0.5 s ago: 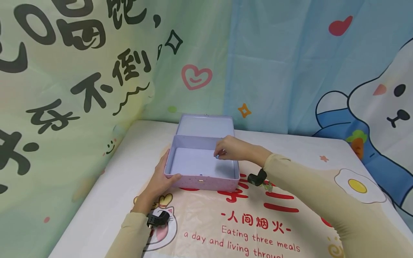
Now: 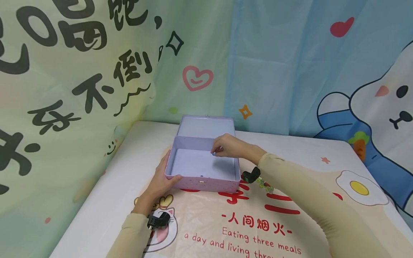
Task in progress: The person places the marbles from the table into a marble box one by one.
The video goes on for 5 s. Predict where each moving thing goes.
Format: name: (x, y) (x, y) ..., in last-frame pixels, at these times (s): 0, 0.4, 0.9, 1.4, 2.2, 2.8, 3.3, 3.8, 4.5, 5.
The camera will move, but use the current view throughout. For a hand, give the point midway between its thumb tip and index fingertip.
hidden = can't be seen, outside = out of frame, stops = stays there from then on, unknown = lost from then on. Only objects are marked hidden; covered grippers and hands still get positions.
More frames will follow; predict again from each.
blue glass marble: (214, 154) (211, 152) (210, 150) (208, 151) (208, 161) (211, 168) (210, 170) (210, 170) (202, 174) (202, 174)
right hand: (218, 154) (215, 152) (214, 151) (212, 151) (213, 162) (215, 167) (216, 168) (214, 166) (219, 157) (237, 157)

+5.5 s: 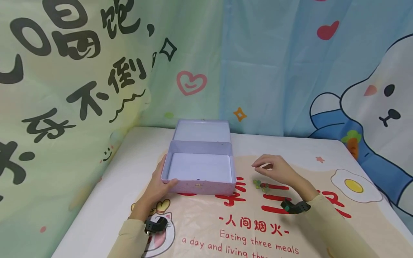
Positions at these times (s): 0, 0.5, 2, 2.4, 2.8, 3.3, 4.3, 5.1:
green glass marble: (263, 186) (263, 186) (263, 185) (263, 185) (263, 185) (264, 182) (260, 174) (247, 170)
right hand: (257, 168) (270, 180) (268, 184) (267, 184) (267, 184) (268, 182) (262, 173) (250, 171)

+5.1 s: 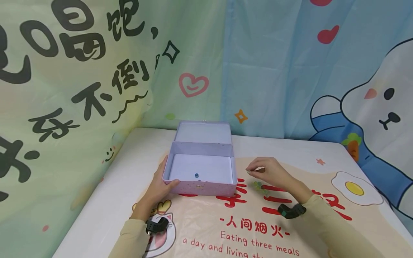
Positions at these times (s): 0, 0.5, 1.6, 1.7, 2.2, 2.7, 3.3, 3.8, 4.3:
green glass marble: (248, 171) (240, 170) (227, 169) (225, 169) (213, 165) (204, 159) (202, 157) (203, 162) (205, 164)
right hand: (251, 172) (243, 170) (230, 169) (228, 169) (219, 165) (210, 159) (208, 157) (210, 162) (211, 165)

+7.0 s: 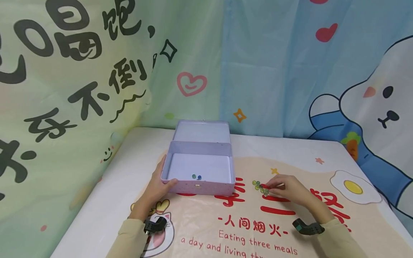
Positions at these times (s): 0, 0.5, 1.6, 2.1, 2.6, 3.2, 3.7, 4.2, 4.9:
green glass marble: (262, 190) (262, 190) (262, 190) (263, 190) (265, 189) (262, 182) (254, 177) (242, 172) (229, 170)
right hand: (270, 187) (268, 189) (267, 189) (268, 189) (268, 188) (265, 181) (256, 177) (245, 173) (232, 172)

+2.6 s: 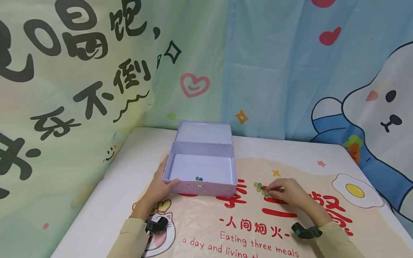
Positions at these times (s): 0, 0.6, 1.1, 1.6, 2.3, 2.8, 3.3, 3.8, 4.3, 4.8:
green glass marble: (267, 191) (264, 184) (255, 179) (244, 174) (230, 172) (221, 173) (212, 168) (206, 158) (205, 152) (202, 155)
right hand: (270, 190) (267, 183) (258, 178) (247, 175) (234, 173) (225, 173) (217, 167) (212, 158) (209, 153) (207, 156)

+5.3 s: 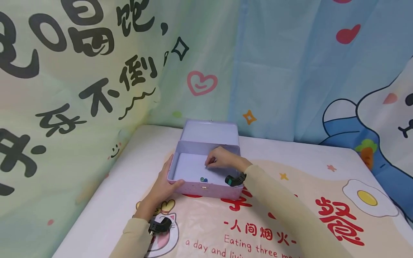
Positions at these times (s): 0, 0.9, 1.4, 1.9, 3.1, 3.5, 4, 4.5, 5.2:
right hand: (212, 165) (211, 163) (221, 150) (247, 157) (276, 198) (275, 198) (276, 200) (275, 200) (272, 195)

